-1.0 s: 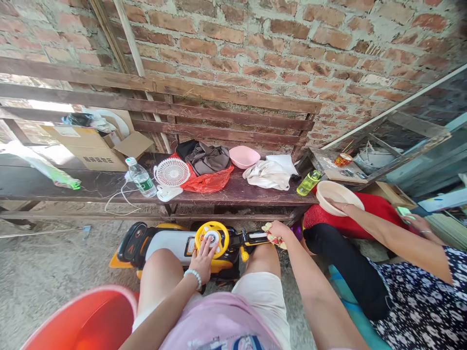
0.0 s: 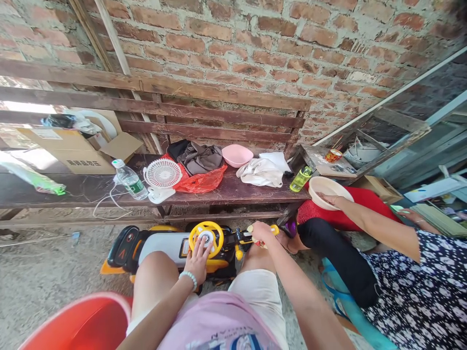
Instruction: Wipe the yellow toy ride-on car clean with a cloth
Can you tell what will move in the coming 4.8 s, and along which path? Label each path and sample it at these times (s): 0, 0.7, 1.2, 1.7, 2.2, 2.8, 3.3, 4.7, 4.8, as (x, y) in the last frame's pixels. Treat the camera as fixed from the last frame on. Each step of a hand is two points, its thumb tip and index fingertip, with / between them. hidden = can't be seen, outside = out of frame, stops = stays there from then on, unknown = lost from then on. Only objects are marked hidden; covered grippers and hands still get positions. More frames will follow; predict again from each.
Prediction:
yellow patterned cloth: (257, 238) (265, 245) (261, 245) (256, 246) (250, 246) (242, 239) (254, 237) (220, 245) (220, 245)
left hand: (200, 268)/(211, 243) (200, 268)/(212, 242) (200, 268)/(212, 242) (200, 268)/(212, 242) (201, 268)/(211, 242) (202, 267)/(212, 242) (200, 268)/(212, 242) (222, 258)/(220, 237) (221, 256)/(219, 237)
right hand: (254, 235)/(252, 233) (263, 235)/(263, 235) unknown

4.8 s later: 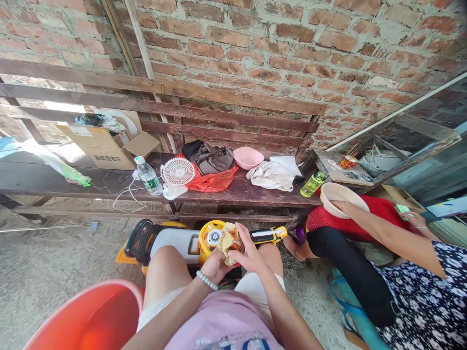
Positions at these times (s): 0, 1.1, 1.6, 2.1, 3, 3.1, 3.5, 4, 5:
yellow patterned cloth: (230, 243) (226, 237) (232, 245) (232, 250) (245, 236) (246, 235) (250, 230) (273, 233) (276, 230)
left hand: (231, 254)/(229, 235) (223, 248)/(219, 224) (222, 249)/(232, 234) unknown
right hand: (231, 251)/(233, 224) (235, 239)/(234, 223) (231, 258)/(235, 234) (227, 266)/(226, 246) unknown

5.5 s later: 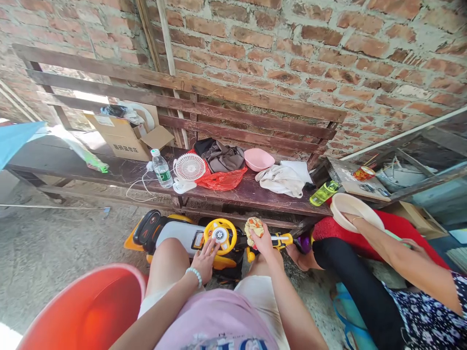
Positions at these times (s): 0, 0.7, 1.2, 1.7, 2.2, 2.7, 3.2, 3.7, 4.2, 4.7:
yellow patterned cloth: (254, 230) (289, 238) (262, 236) (286, 239) (260, 233) (301, 237) (288, 237) (286, 233) (246, 234) (242, 230)
right hand: (251, 230)/(256, 224) (291, 237)/(297, 233) (260, 241)/(264, 232) (286, 238)/(295, 237) (259, 234)/(263, 227) (300, 236)/(308, 234) (287, 235)/(295, 234) (284, 230)/(291, 228) (253, 241)/(250, 230) (247, 234)/(245, 226)

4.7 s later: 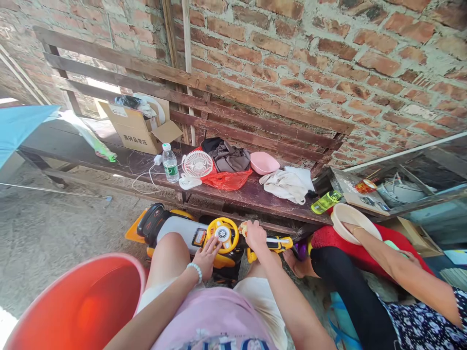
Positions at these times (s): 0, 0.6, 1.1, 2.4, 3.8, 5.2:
yellow patterned cloth: (244, 229) hidden hidden (263, 246) hidden (256, 255)

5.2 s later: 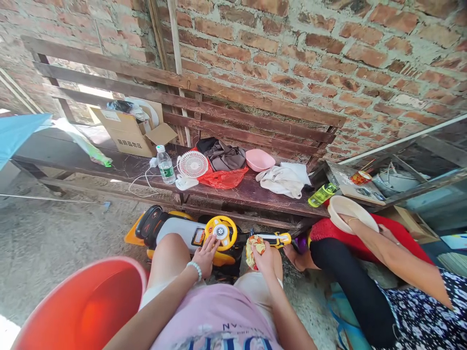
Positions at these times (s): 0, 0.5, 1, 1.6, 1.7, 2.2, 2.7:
yellow patterned cloth: (255, 251) (264, 239) (266, 236) (275, 236) (269, 229) (230, 225) (227, 250)
right hand: (252, 245)/(257, 242) (261, 236)/(265, 234) (265, 232)/(269, 233) (272, 232)/(278, 230) (266, 228)/(271, 225) (229, 229)/(232, 225) (227, 255)/(229, 247)

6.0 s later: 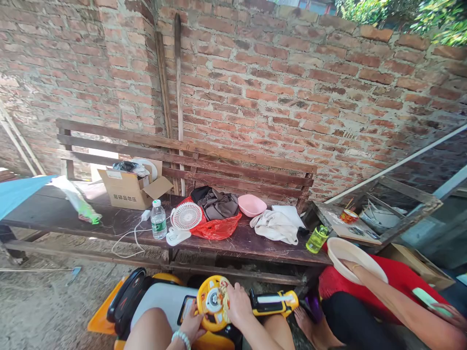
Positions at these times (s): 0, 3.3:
yellow patterned cloth: (224, 295) (196, 301)
left hand: (206, 313)/(203, 306) (195, 310)/(200, 309)
right hand: (233, 307)/(227, 289) (202, 298)/(201, 286)

